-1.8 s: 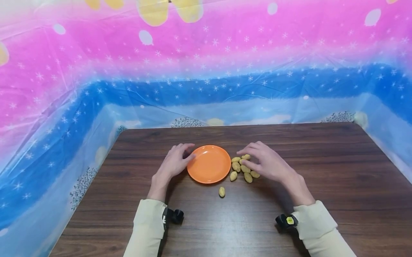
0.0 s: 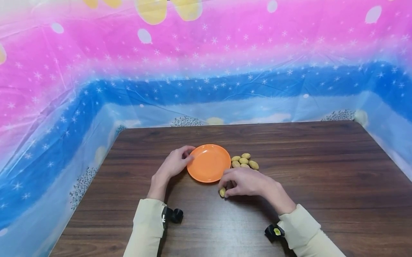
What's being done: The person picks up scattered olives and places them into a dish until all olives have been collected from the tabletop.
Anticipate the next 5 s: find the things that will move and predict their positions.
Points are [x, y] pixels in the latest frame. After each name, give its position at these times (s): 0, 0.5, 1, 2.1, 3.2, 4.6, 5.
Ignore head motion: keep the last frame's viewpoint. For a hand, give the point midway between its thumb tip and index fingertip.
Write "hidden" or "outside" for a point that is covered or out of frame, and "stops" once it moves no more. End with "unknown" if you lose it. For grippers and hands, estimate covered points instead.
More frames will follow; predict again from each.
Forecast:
yellow-green olive: [222, 192] [222, 192] [224, 187] [222, 170] [212, 156] stops
right hand: [217, 190] [217, 189] [219, 184] [216, 168] [207, 155] [223, 156] [227, 159]

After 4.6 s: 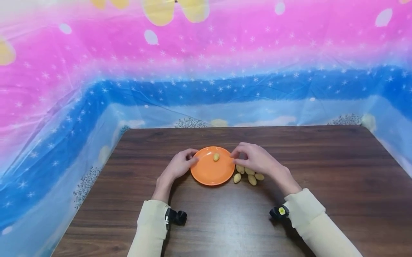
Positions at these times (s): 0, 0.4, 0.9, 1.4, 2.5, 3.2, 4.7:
yellow-green olive: [259, 176] [259, 176] [259, 176] [259, 176] [259, 176] [257, 173] [229, 158]
right hand: [227, 158] [232, 161] [239, 165] [245, 166] [252, 174] [248, 171] [221, 157]

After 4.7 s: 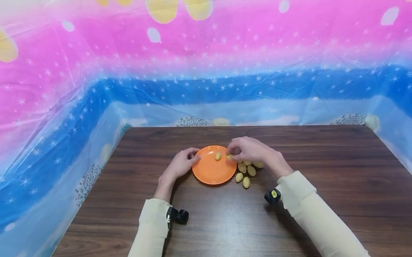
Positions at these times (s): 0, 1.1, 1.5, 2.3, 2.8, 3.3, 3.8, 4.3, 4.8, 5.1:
yellow-green olive: [230, 157] [223, 160] stops
right hand: [223, 156] [216, 158] [222, 157] [239, 157] [246, 158] [250, 161] stops

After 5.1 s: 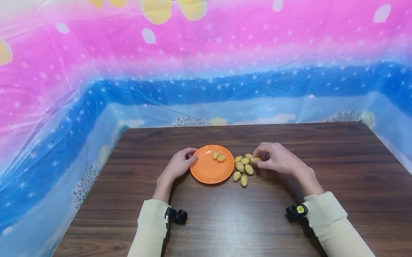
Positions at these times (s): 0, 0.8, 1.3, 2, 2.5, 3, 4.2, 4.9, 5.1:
yellow-green olive: [256, 160] [239, 155] [227, 155] [214, 154] [208, 153] stops
right hand: [249, 159] [233, 155] [222, 155] [209, 154] [203, 153] [203, 155] [221, 156] [232, 161] [236, 162]

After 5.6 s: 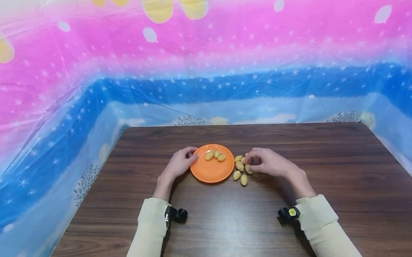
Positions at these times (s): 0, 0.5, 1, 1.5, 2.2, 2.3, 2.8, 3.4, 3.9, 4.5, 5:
yellow-green olive: [248, 169] [250, 170] [251, 169] [250, 166] [240, 162] [239, 162] [231, 159] [227, 161] [225, 164] stops
right hand: [240, 164] [243, 168] [244, 167] [242, 164] [233, 161] [232, 161] [225, 158] [221, 160] [218, 162] [224, 158] [236, 155]

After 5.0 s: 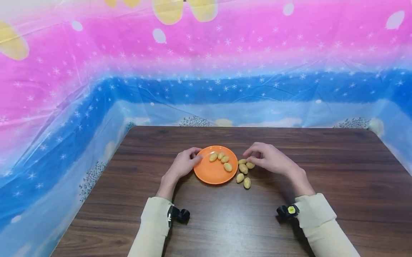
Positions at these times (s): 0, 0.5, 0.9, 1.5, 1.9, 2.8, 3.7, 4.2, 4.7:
yellow-green olive: [253, 158] [253, 158] [253, 158] [254, 160] [253, 158] [239, 163] [225, 171] [223, 173] [223, 175]
right hand: [240, 157] [245, 156] [247, 157] [248, 157] [247, 156] [232, 161] [219, 169] [217, 172] [220, 168]

